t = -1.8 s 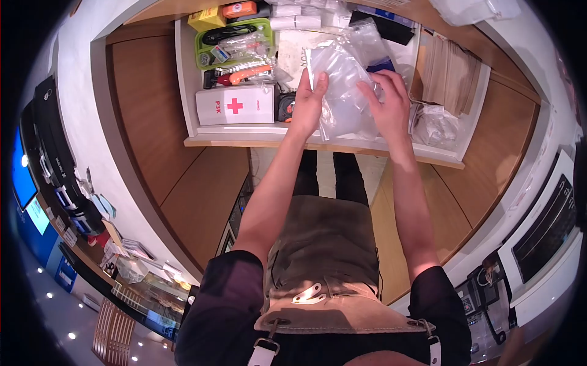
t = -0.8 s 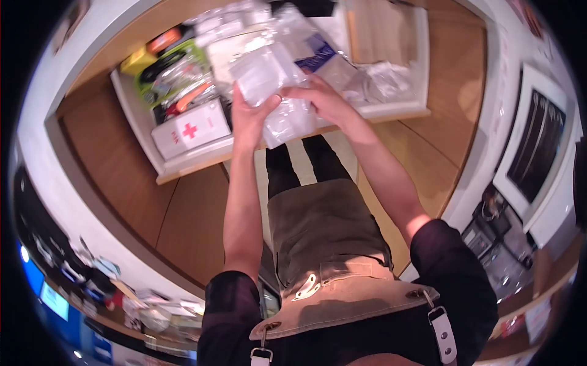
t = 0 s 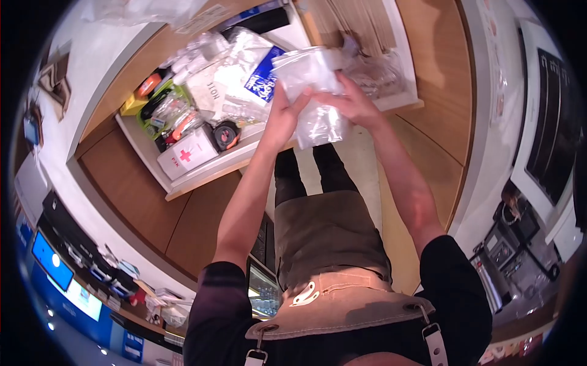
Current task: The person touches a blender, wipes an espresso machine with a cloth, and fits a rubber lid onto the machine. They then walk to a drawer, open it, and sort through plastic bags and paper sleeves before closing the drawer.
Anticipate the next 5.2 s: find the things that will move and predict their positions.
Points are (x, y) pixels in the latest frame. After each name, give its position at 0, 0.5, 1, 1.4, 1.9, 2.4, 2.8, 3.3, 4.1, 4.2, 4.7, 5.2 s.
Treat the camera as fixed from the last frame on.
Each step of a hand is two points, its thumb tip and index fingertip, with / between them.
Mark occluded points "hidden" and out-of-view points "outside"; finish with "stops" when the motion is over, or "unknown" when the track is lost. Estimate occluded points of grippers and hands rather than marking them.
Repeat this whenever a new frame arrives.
stack of clear plastic bags: (309, 96) (343, 91) (317, 68) (302, 51) (271, 15) (243, 22) (290, 47) (279, 89) (268, 95) stops
plastic bag pack with blue label: (259, 78) (278, 83) (272, 92) (269, 91) (271, 85) (271, 85) (272, 82) (258, 107) (275, 66) stops
left hand: (300, 85)/(294, 72) (255, 71)/(232, 60) (263, 65)/(255, 49) (257, 58)/(250, 50) (241, 58)/(229, 35) (200, 87)/(195, 72) (244, 89)/(226, 79) (231, 113)/(216, 86) (249, 134)/(234, 94) (248, 132)/(230, 93) (245, 123)/(224, 89) (237, 105)/(227, 85)
right hand: (318, 96)/(316, 77) (346, 91)/(344, 75) (315, 69)/(306, 44) (299, 60)/(291, 47) (274, 15)/(271, 10) (247, 24)/(245, 21) (289, 57)/(277, 38) (281, 102)/(259, 78) (297, 103)/(281, 69) (309, 96)/(295, 68) (320, 40)/(317, 35) (341, 35)/(341, 30)

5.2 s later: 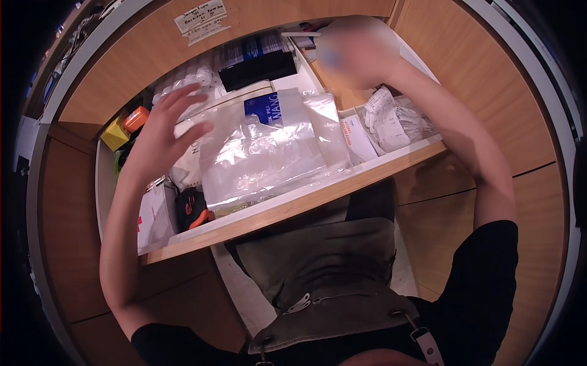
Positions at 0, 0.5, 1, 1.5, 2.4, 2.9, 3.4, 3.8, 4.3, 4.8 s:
large stack of brown paper sleeves: (369, 66) (374, 73) (380, 70) (377, 67) (376, 66) (379, 60) (378, 59) (378, 66) stops
white wrapped straw: (301, 34) (301, 34) (317, 34) (320, 35) (321, 31) (330, 33) (326, 31) (323, 28) (322, 29) hidden
left hand: (210, 128)/(205, 98) (316, 60)/(310, 49) (308, 56)/(303, 52) (308, 53)/(306, 50) (303, 48)/(307, 38) (305, 52)/(309, 43) (310, 48)/(312, 43) (311, 53)/(304, 50) (308, 36)/(307, 29) (296, 18)/(295, 8)
right hand: (354, 73)/(352, 69) (360, 77)/(354, 65) (365, 79)/(356, 65) (366, 78)/(358, 66) (368, 77)/(361, 67) (368, 78)/(359, 64) (365, 74)/(360, 65) (370, 78)/(360, 66) (368, 78)/(361, 67) (366, 77)/(361, 63)

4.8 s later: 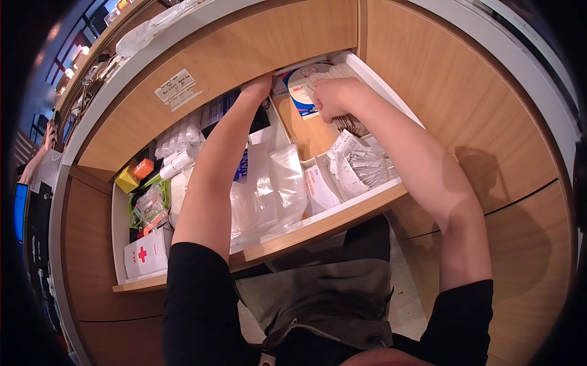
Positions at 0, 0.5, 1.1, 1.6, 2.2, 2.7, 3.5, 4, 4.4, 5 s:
large stack of brown paper sleeves: (349, 105) (345, 106) (341, 102) (324, 97) (315, 101) stops
bundle of brown paper sleeves: hidden hidden hidden (92, 101) (92, 101) (92, 100) (98, 105) (84, 95) (88, 86) (98, 101)
left hand: (270, 67)/(268, 56) (286, 115)/(284, 91) (263, 170)/(267, 140) (168, 146)/(188, 121) (34, 160)/(42, 159) (80, 99)/(81, 110) (81, 98)/(85, 106) (73, 93)/(79, 94) (69, 101)/(74, 100) (72, 105)/(80, 107)
right hand: (332, 119)/(328, 105) (328, 121)/(323, 109) (324, 128)/(315, 108) (289, 118)/(293, 110) (87, 89)/(93, 91) (84, 86)/(94, 79) (88, 99)/(106, 90) (68, 95)/(79, 95) (71, 88)/(83, 86) (91, 108)/(102, 103)

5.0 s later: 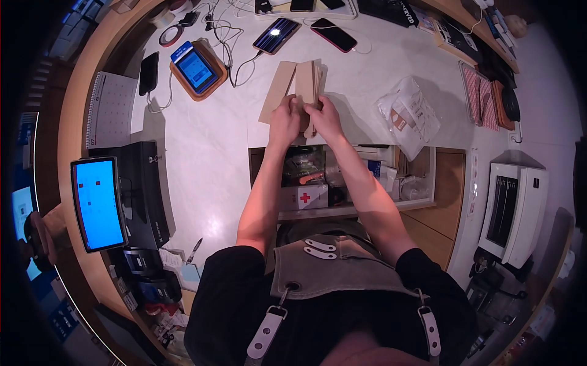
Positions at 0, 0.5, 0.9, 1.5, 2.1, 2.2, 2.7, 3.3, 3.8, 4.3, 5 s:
bundle of brown paper sleeves: (307, 93) (321, 97) (312, 94) (319, 97) (323, 96) (325, 96) (319, 99) (301, 111) (303, 113) (317, 124) (308, 108)
left hand: (295, 99)/(294, 98) (292, 97)/(286, 86) (289, 93)/(281, 89) (299, 96)/(298, 91) (311, 98)/(307, 86) (313, 100)/(309, 87) (288, 100)/(286, 88) (291, 130)/(275, 94) (296, 125)/(288, 96) (289, 103)/(310, 97) (292, 93)/(287, 85)
right hand: (307, 105)/(311, 99) (317, 102)/(316, 97) (315, 101)/(304, 96) (325, 109)/(315, 95) (335, 98)/(321, 90) (336, 92)/(318, 89) (317, 101)/(315, 91) (315, 125)/(309, 102) (311, 125)/(306, 103) (327, 107)/(298, 122) (321, 133)/(329, 107)

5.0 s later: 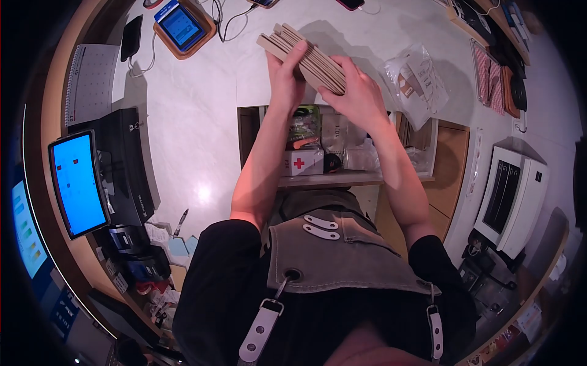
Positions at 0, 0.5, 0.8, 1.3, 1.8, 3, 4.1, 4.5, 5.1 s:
bundle of brown paper sleeves: (307, 62) (303, 73) (324, 71) (332, 59) (336, 62) (318, 75) (309, 79) (307, 77) (345, 59)
left hand: (290, 44)/(283, 36) (274, 46)/(278, 40) (316, 81)/(313, 57) (339, 86)/(326, 57) (331, 84)/(321, 56) (294, 84)/(295, 68) (286, 89)/(285, 67) (284, 85)/(285, 68) (330, 82)/(329, 58)
right hand: (322, 90)/(333, 62) (316, 88)/(319, 66) (336, 87)/(329, 57) (318, 86)/(322, 51) (320, 84)/(322, 56) (331, 90)/(315, 49) (331, 90)/(325, 69) (326, 89)/(321, 66) (344, 81)/(343, 41)

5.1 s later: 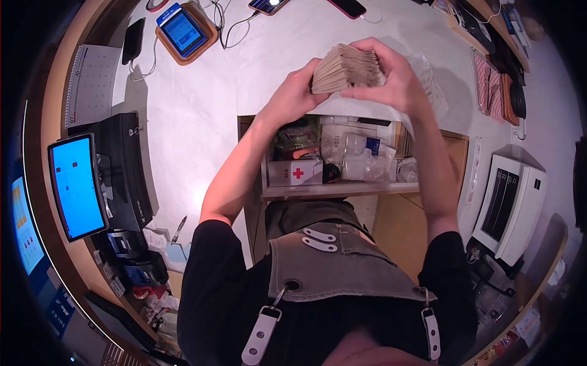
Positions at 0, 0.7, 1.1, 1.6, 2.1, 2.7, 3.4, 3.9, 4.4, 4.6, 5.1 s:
large stack of brown paper sleeves: (404, 140) (404, 140) (404, 140) (404, 140) (408, 142) (414, 149) (416, 152) (421, 149) stops
bundle of brown paper sleeves: (347, 70) (373, 75) (398, 166) (422, 190) (423, 201) (410, 153) (407, 132) (409, 130) (409, 137) stops
left hand: (331, 93)/(331, 68) (348, 111)/(341, 94) (381, 187)/(379, 167) (418, 155)/(414, 154) (407, 124)/(400, 127) (418, 132)/(415, 131) (421, 135)/(419, 138) (410, 139)/(405, 128) (412, 136)/(402, 121) stops
right hand: (345, 93)/(345, 52) (368, 85)/(364, 66) (393, 183)/(396, 164) (420, 194)/(421, 187) (422, 201)/(421, 197) (408, 168)/(411, 162) (403, 150)/(405, 145) (405, 141)/(409, 137) (406, 155)/(411, 150) (408, 155)/(412, 151) (414, 149)/(426, 143)

